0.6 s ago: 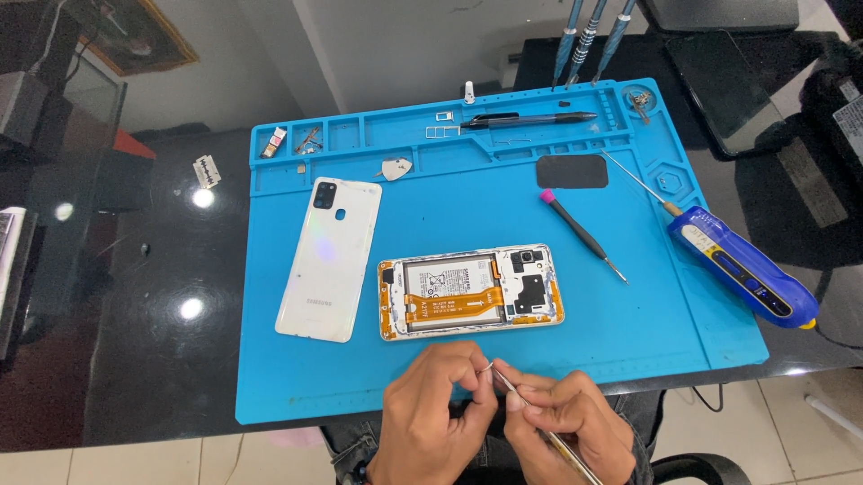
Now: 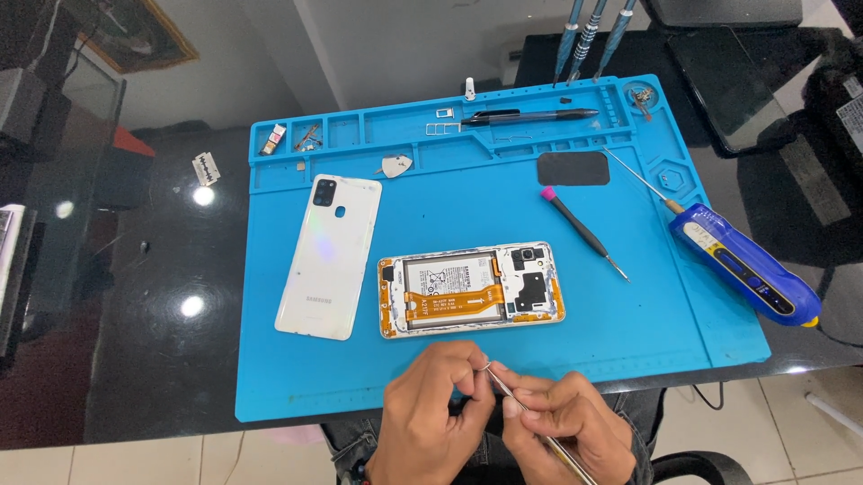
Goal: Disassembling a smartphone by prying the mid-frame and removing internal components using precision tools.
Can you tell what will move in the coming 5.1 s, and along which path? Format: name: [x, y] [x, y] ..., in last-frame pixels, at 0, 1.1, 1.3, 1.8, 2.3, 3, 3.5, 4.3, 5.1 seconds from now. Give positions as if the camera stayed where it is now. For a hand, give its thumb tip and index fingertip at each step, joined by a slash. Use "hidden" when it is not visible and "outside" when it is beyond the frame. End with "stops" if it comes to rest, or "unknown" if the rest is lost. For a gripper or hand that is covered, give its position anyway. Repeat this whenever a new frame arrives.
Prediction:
slim metal precision tool: [542, 428] [556, 433] [557, 434] [547, 439] [544, 434] [545, 439] [528, 437] [516, 440] [518, 441]
tiny white phone component: [487, 366] [489, 365] [490, 367] [497, 374] [492, 372] [488, 380] [478, 384] stops
left hand: [481, 372]/[464, 391] [486, 369]/[488, 352] [486, 373]/[487, 367] [494, 376]/[491, 374] [487, 373]/[487, 373] [486, 382]/[488, 378] [480, 390]/[467, 394] [471, 386]/[449, 399] [470, 388]/[434, 398]
right hand: [502, 400]/[520, 430] [519, 401]/[539, 430] [529, 418]/[544, 436] [515, 418]/[535, 444] [510, 411]/[530, 440] [513, 412]/[534, 443] [506, 425]/[523, 447] [493, 429]/[504, 445] [496, 422]/[506, 448]

